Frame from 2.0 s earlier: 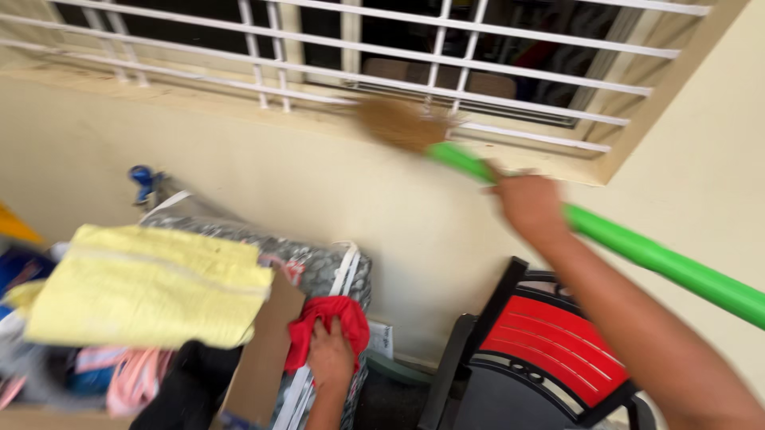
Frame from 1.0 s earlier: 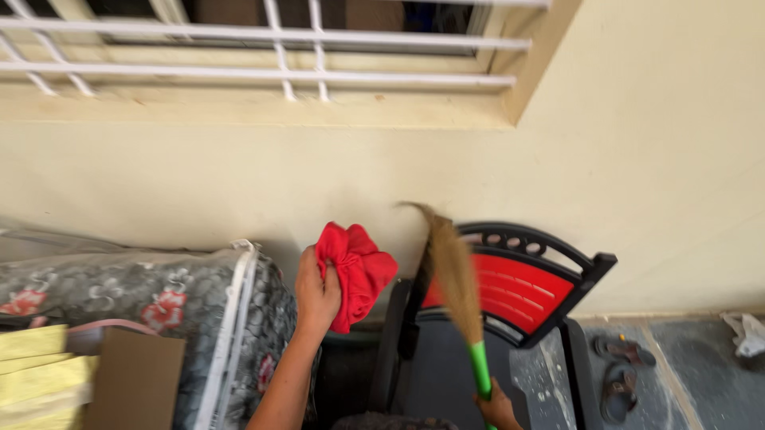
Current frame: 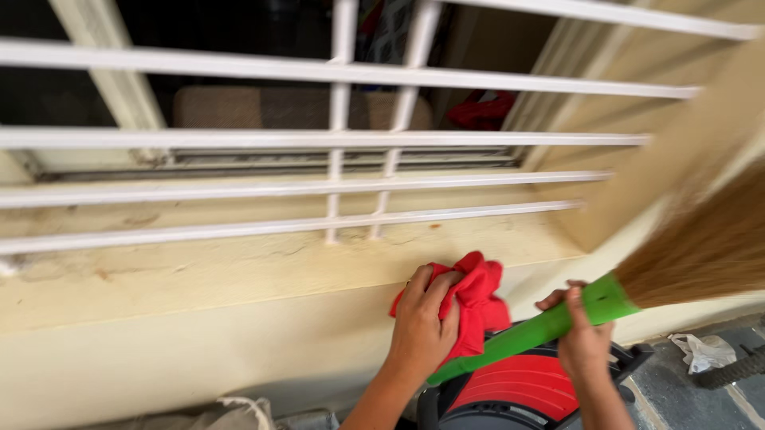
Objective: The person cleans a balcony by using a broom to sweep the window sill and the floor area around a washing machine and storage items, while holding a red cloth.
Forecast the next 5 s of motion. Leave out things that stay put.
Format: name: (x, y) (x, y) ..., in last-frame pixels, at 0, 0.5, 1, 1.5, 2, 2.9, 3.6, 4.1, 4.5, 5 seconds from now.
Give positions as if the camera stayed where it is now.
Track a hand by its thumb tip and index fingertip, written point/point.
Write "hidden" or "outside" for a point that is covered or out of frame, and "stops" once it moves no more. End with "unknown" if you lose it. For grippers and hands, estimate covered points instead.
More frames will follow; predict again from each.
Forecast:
grass broom with green handle: (610, 296) (474, 222) (474, 211) stops
red cloth: (469, 303) (407, 240) (408, 231) (409, 239) (416, 239) (415, 238) (418, 236) stops
left hand: (451, 297)/(454, 274) (306, 214)/(294, 207) (126, 160)/(127, 134) (108, 172)/(115, 135) (130, 132)/(108, 126) (104, 127)/(87, 136) (135, 139)/(123, 135) (123, 138)/(134, 129) (163, 131)/(142, 126) (163, 130)/(127, 111)
right hand: (569, 290)/(565, 283) (438, 237)/(451, 218) (438, 226)/(448, 212) (438, 236)/(449, 221) (443, 237)/(453, 224) (442, 237)/(451, 225) stops

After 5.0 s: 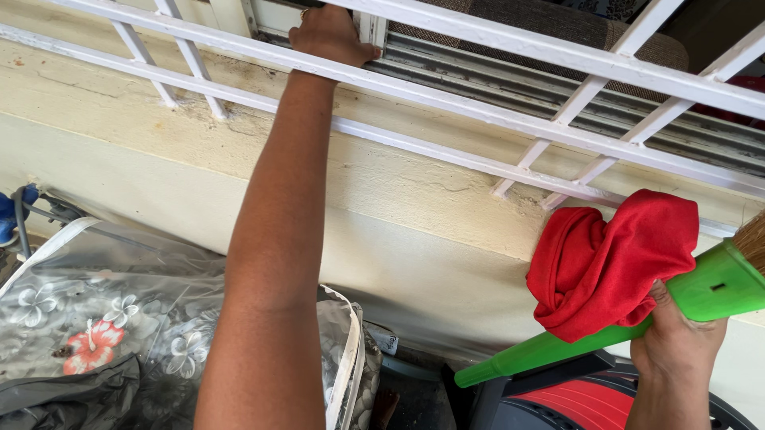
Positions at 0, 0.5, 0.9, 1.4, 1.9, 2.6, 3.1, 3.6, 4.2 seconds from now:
grass broom with green handle: (720, 283) (723, 282) (722, 282) (708, 280) (707, 277) (705, 276) stops
red cloth: (612, 264) (615, 265) (613, 264) (598, 260) stops
left hand: (375, 57)/(351, 29) (350, 71)/(360, 54) (352, 60)/(356, 54) (343, 74)/(348, 56) (339, 75)/(359, 42) (382, 58)/(362, 44) (368, 50)/(369, 40) (367, 37)/(368, 24) (378, 62)/(372, 46)
right hand: (650, 279)/(672, 273) (652, 280)/(669, 273) (652, 279)/(670, 273) (634, 279)/(663, 262) (634, 279)/(665, 262) (629, 277)/(662, 259) (631, 274)/(665, 255) stops

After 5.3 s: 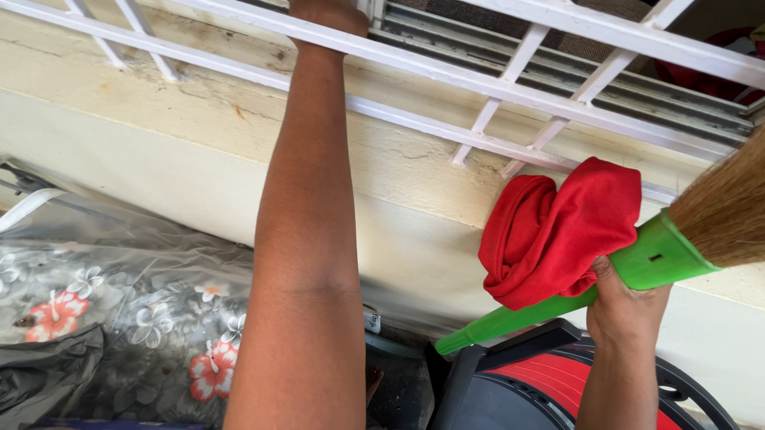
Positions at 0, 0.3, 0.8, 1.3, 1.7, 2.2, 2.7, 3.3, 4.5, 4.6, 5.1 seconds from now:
left hand: (349, 24)/(347, 24) (345, 18)/(344, 22) (343, 26)/(335, 17) (344, 19)/(336, 20) (343, 11)/(333, 19) (332, 5)/(320, 23) (307, 5)/(295, 31) (318, 18)/(292, 19) (323, 50)/(334, 49) (325, 49)/(327, 50) (339, 28)/(354, 20)

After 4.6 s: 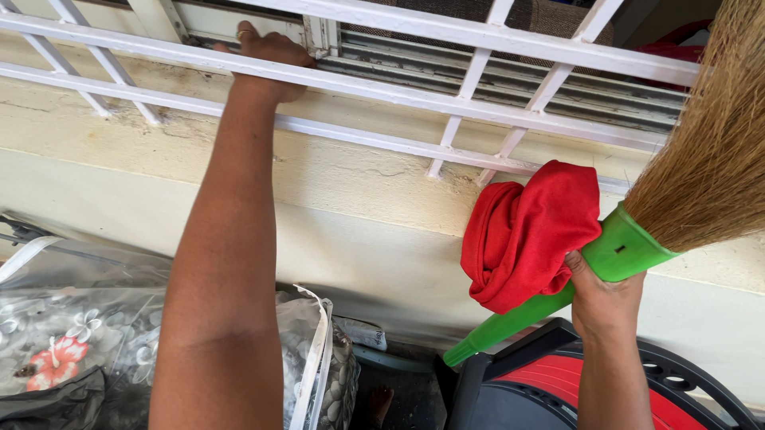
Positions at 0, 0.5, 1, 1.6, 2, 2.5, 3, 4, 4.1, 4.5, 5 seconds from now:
grass broom with green handle: (626, 245) (628, 235) (612, 238) (573, 308) (489, 276) (417, 223) (311, 319) (173, 323) (193, 280) (325, 239) (373, 249)
red cloth: (531, 235) (530, 227) (517, 225) (292, 387) (311, 404) (319, 406) (363, 422) (350, 427) (352, 427) outside outside
left hand: (302, 77)/(305, 78) (311, 58)/(324, 50) (358, 131)/(340, 98) (292, 378)/(262, 354) (309, 400)/(283, 373) (323, 405)/(299, 374) (363, 429)/(341, 387) outside/(330, 417) outside/(331, 418) outside/(320, 428) outside
right hand: (565, 250)/(593, 225) (564, 239)/(588, 219) (547, 246)/(567, 231) (533, 344)/(561, 264) (473, 313)/(476, 226) (417, 265)/(421, 182) (320, 381)/(303, 293) (165, 324)/(156, 283) (179, 292)/(171, 260) (310, 263)/(309, 252) (367, 275)/(357, 256)

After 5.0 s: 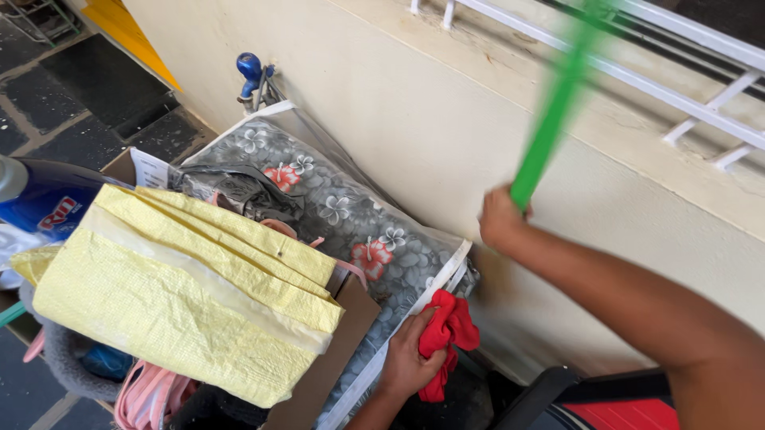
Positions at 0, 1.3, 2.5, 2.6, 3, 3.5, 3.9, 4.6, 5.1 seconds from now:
grass broom with green handle: (514, 205) (617, 282) outside outside (626, 362) (516, 316) (474, 316) (422, 224) (390, 194)
red cloth: (446, 337) outside outside outside outside outside outside outside outside
cardboard box filled with laundry items and a yellow sack: (179, 311) (179, 311) (179, 311) (179, 311) (179, 311) (214, 295) (194, 311) (188, 319) (204, 304)
left hand: (440, 349)/(434, 308) outside outside outside outside (285, 424)/(242, 420) outside outside outside
right hand: (499, 224)/(495, 207) (634, 315)/(602, 267) outside outside (598, 414)/(618, 353) (522, 339)/(523, 285) (485, 320)/(479, 280) (406, 232)/(392, 198) (384, 199)/(387, 175)

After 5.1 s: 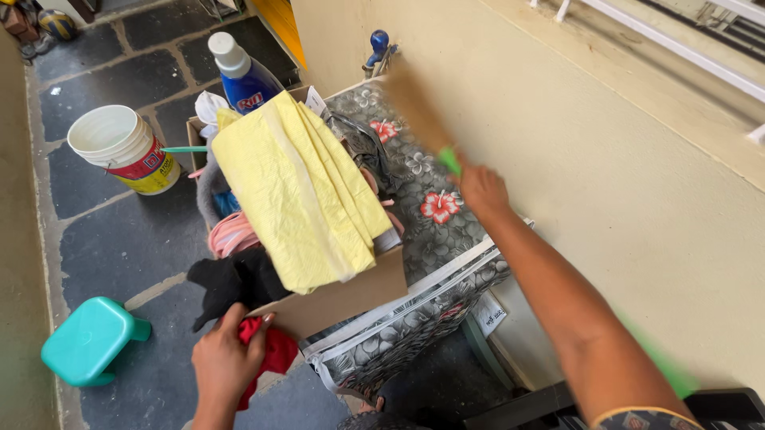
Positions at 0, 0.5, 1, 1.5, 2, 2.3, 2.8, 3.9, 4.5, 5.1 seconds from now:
grass broom with green handle: (466, 176) (585, 223) (630, 295) (577, 390) outside outside outside outside outside (159, 384)
red cloth: (265, 351) (267, 367) (285, 365) (284, 366) outside outside outside outside outside outside
cardboard box filled with laundry items and a yellow sack: (293, 215) (295, 217) (278, 200) (287, 231) (301, 252) stops
left hand: (266, 321)/(243, 327) (269, 328)/(244, 336) (279, 331)/(237, 304) (283, 345)/(237, 312) (283, 423)/(252, 385) outside outside outside (194, 412)/(197, 386) (78, 406)/(73, 390)
right hand: (459, 178)/(468, 159) (549, 211)/(551, 203) (609, 284)/(608, 283) (570, 403)/(550, 372) outside outside outside outside outside (161, 409)/(169, 395)

